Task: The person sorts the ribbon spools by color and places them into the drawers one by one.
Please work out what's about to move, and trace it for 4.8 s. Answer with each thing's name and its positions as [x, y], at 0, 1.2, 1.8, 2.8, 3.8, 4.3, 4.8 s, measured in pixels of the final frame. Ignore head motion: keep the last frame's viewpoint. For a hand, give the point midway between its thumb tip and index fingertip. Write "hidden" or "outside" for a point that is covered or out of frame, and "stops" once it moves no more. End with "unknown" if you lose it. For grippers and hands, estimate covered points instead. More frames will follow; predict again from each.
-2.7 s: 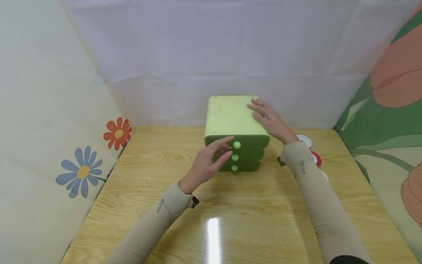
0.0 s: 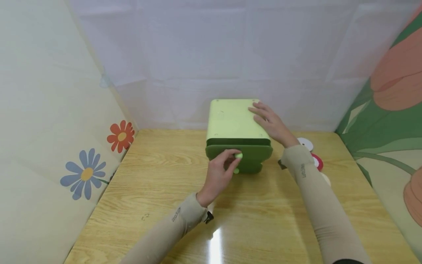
top green drawer with round knob: [239, 152] [241, 166] [241, 173] [242, 177] stops
left hand: [234, 156] [236, 173] [236, 179] [237, 184] stops

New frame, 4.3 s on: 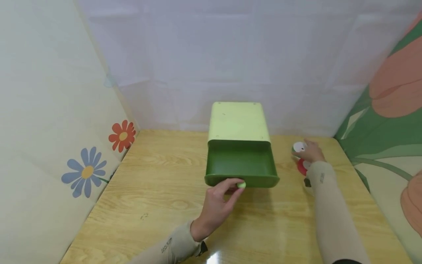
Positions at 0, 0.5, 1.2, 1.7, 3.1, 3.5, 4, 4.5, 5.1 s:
green ribbon spool: [300, 149] [297, 150] [296, 148] [293, 138] [275, 130] [262, 137] [248, 146] [242, 155] [238, 159]
right hand: [293, 146] [292, 151] [291, 147] [285, 135] [269, 130] [256, 137] [241, 147] [236, 155] [233, 161]

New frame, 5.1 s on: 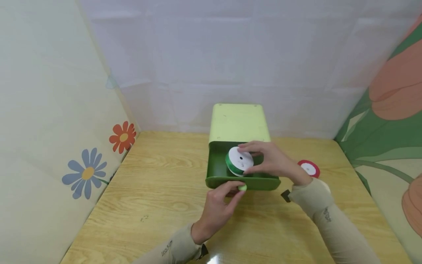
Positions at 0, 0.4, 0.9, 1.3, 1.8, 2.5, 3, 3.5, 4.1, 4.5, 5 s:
top green drawer with round knob: [243, 181] [243, 181] [243, 182] [243, 182] [243, 182] [243, 182] [243, 182] [242, 177] [241, 168] [241, 161] [240, 155]
green ribbon spool: [239, 161] [239, 162] [237, 164] [237, 165] [237, 165] [237, 165] [237, 165] [237, 160] [237, 152] [236, 148] [237, 144]
right hand: [234, 162] [234, 164] [234, 163] [236, 156] [247, 124] [251, 118] stops

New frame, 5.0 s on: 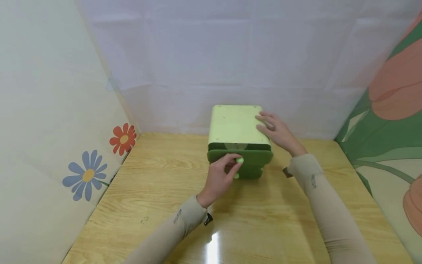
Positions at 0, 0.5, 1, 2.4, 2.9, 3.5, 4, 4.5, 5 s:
middle green drawer with round knob: hidden hidden [240, 164] [238, 164] [238, 165] [238, 167] [238, 173] [238, 180] [239, 188]
left hand: [235, 161] [235, 157] [235, 155] [231, 166] [232, 168] [232, 171] [232, 177] [232, 187] [233, 195]

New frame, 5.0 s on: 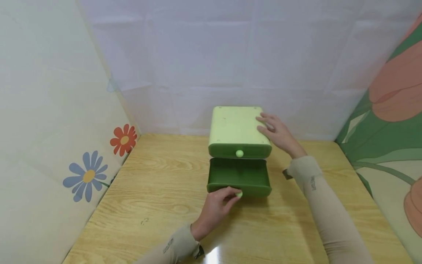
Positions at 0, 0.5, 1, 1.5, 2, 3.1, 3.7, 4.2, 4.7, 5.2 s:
pink-red ribbon spool: hidden hidden [308, 171] [308, 171] [307, 171] [296, 157] [273, 170] [257, 174] [247, 176] [242, 178]
right hand: [250, 122] [250, 122] [280, 128] [296, 161] [296, 168] [287, 153] [264, 166] [247, 170] [238, 174] [236, 176]

